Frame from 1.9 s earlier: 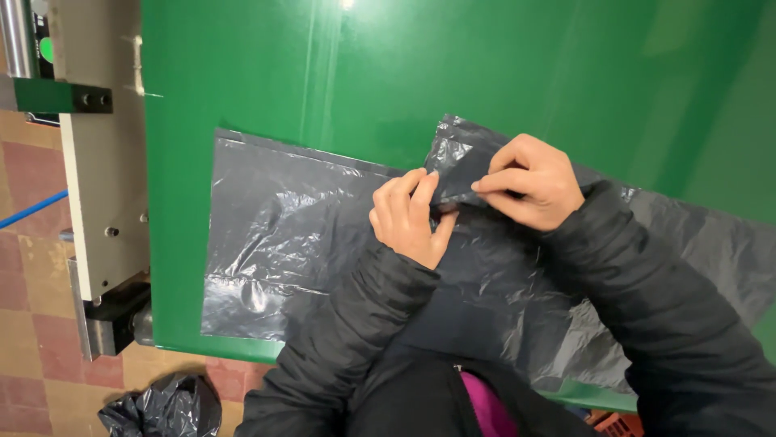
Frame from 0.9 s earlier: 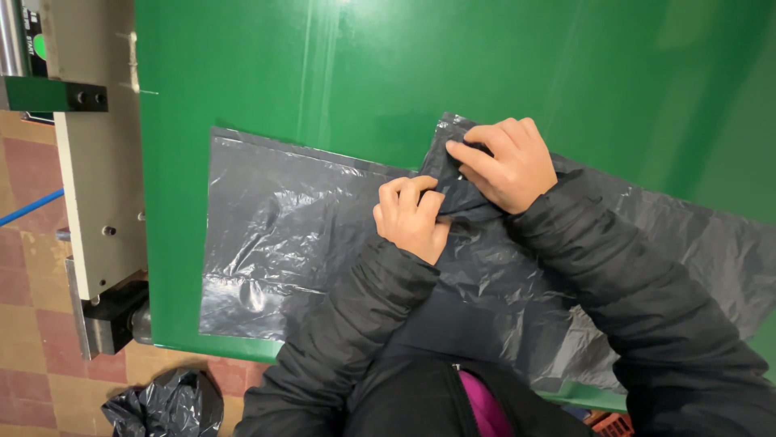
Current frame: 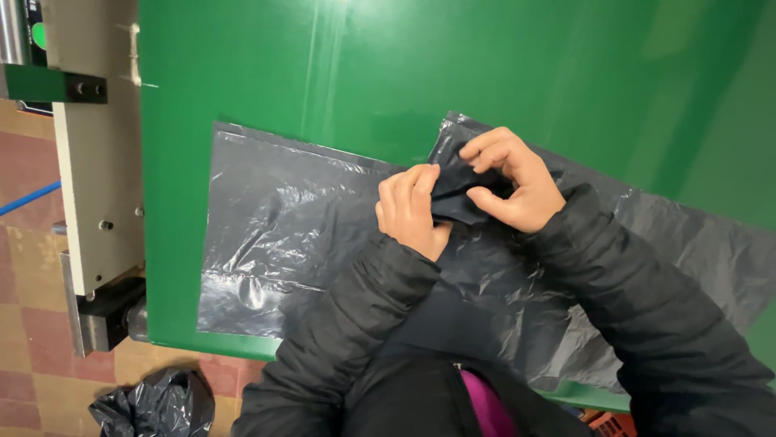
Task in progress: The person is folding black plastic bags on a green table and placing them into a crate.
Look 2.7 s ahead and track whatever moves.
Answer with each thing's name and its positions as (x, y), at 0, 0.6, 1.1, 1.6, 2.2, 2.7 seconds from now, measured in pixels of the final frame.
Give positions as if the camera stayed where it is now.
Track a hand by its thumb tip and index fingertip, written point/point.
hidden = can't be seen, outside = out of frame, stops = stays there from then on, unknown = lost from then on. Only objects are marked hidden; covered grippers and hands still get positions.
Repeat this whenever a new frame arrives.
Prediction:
left hand: (441, 215)/(436, 165) (444, 214)/(446, 202) (441, 215)/(446, 202) (444, 212)/(442, 178) (440, 213)/(449, 201) (436, 222)/(449, 208)
right hand: (475, 195)/(481, 172) (473, 165)/(464, 146) (473, 166)/(467, 155) (477, 190)/(473, 181) (477, 164)/(473, 155) (473, 162)/(477, 144)

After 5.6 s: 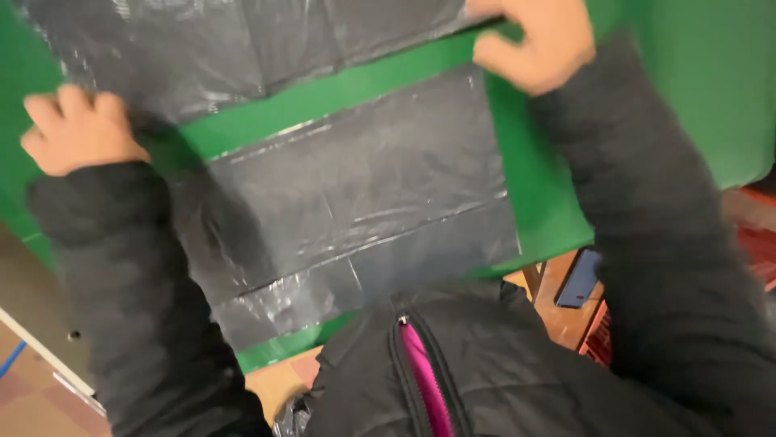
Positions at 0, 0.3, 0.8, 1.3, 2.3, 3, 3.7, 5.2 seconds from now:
stack of black plastic bags: (261, 42) (253, 18) stops
thin batch of black plastic bags: (346, 206) (346, 206) (294, 224) (300, 211) (306, 211) (303, 222) (310, 289) (240, 99)
left hand: (117, 125)/(115, 115) (406, 147)/(401, 128) (434, 141)/(431, 94) (423, 132)/(426, 132) (426, 136)/(433, 124) (415, 144)/(429, 127) (268, 323)/(255, 290) outside
right hand: (480, 89)/(483, 58) (537, 382)/(541, 356) (462, 127)/(456, 99) (465, 118)/(461, 89) (471, 127)/(467, 111) (458, 174)/(456, 142) (444, 293)/(435, 277) outside

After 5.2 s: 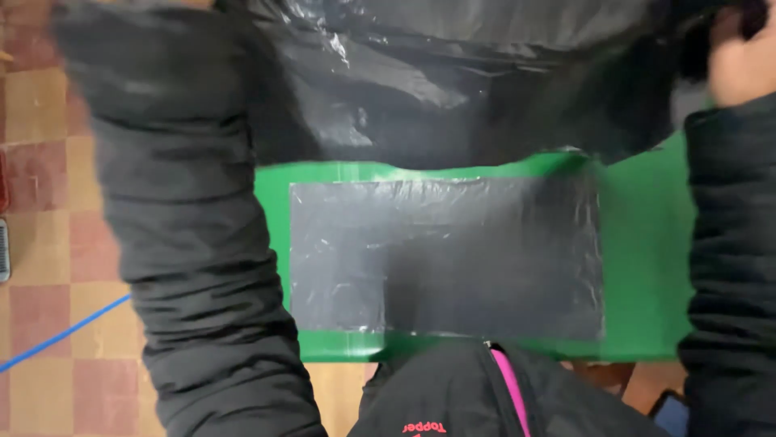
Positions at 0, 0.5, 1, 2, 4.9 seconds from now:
stack of black plastic bags: (466, 50) (466, 50) (466, 50) outside (446, 145)
thin batch of black plastic bags: (461, 79) outside (479, 53) (471, 47) (497, 55)
left hand: (244, 4)/outside outside (317, 144)/(320, 136) (396, 77)/(377, 32) (212, 144)/(202, 124)
right hand: (732, 30)/(731, 18) outside (624, 105)/(624, 95) outside outside

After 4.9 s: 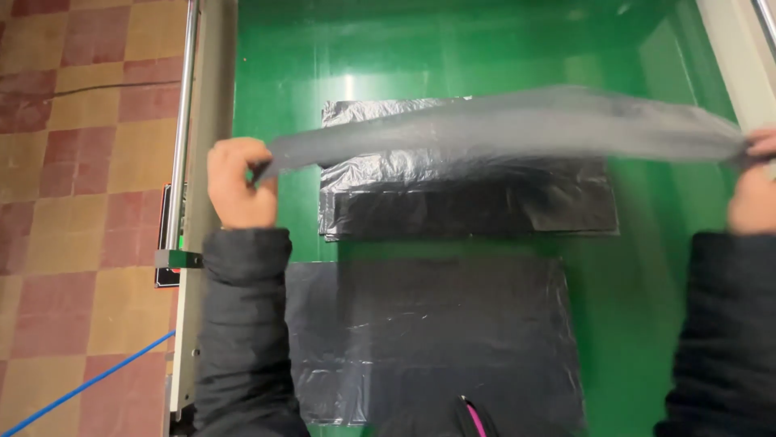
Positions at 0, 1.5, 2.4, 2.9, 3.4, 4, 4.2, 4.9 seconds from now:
stack of black plastic bags: (467, 194) (467, 194) (498, 137) (479, 165) (463, 203) (502, 286) (517, 274) (549, 256)
left hand: (265, 176)/(264, 158) (415, 166)/(410, 141) (354, 183)/(321, 169) (347, 182)/(342, 188) (341, 171)/(347, 187) (432, 217)/(424, 231) (488, 220)/(481, 216) (476, 265)/(478, 244)
right hand: (746, 161)/(756, 159) (410, 156)/(408, 133) (551, 174)/(562, 151) (426, 243)/(438, 195) (399, 246)/(384, 229) (498, 321)/(500, 317) (539, 274)/(536, 264) (571, 237)/(602, 218)

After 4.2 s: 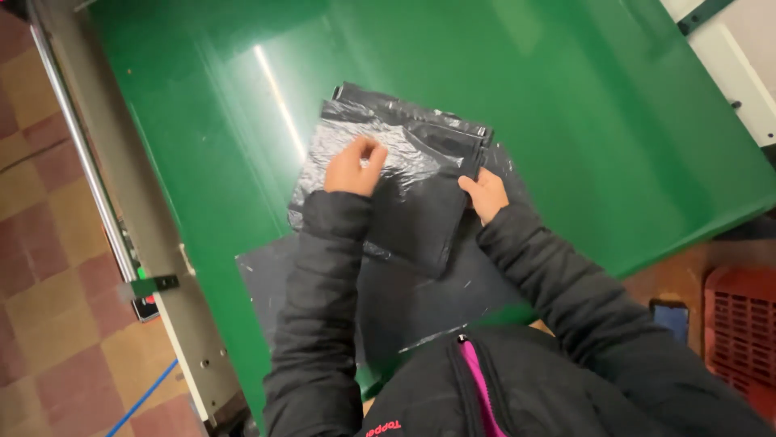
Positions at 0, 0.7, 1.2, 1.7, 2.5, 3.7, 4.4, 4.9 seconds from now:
stack of black plastic bags: (394, 182) (416, 163) (428, 154) (425, 184) (428, 196) (422, 234) (453, 248) (594, 314)
left hand: (378, 145)/(374, 144) (394, 193)/(387, 173) (379, 139)/(397, 147) (325, 177)/(337, 172) (425, 209)/(419, 174) (353, 257)/(350, 259) (408, 241)/(391, 246) (492, 285)/(497, 280)
right hand: (461, 178)/(456, 170) (478, 131)/(497, 101) (456, 97)/(454, 88) (483, 205)/(474, 203) (405, 216)/(420, 175) (415, 279)/(415, 234) (467, 256)/(461, 254) (542, 304)/(592, 255)

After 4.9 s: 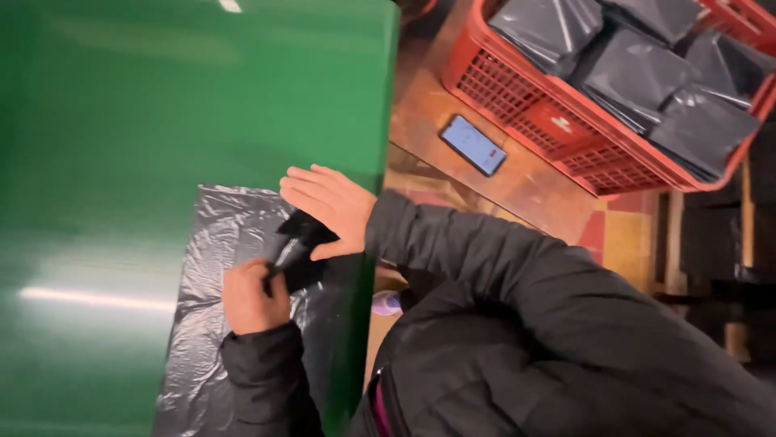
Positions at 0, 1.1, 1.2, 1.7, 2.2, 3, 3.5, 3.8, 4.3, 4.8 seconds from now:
stack of black plastic bags: (297, 249) (458, 67) hidden hidden hidden hidden hidden hidden hidden hidden
single black plastic bag: (230, 322) (230, 322) (230, 322) (205, 316) outside outside outside outside outside hidden
left hand: (276, 269)/(267, 267) (290, 342)/(272, 335) (277, 363)/(250, 360) (293, 365)/(247, 374) outside outside outside outside outside (763, 426)/(725, 418)
right hand: (313, 250)/(285, 185) (443, 178)/(435, 148) (378, 190)/(366, 158) (279, 202)/(281, 187) (206, 387)/(197, 384) outside outside outside outside unknown

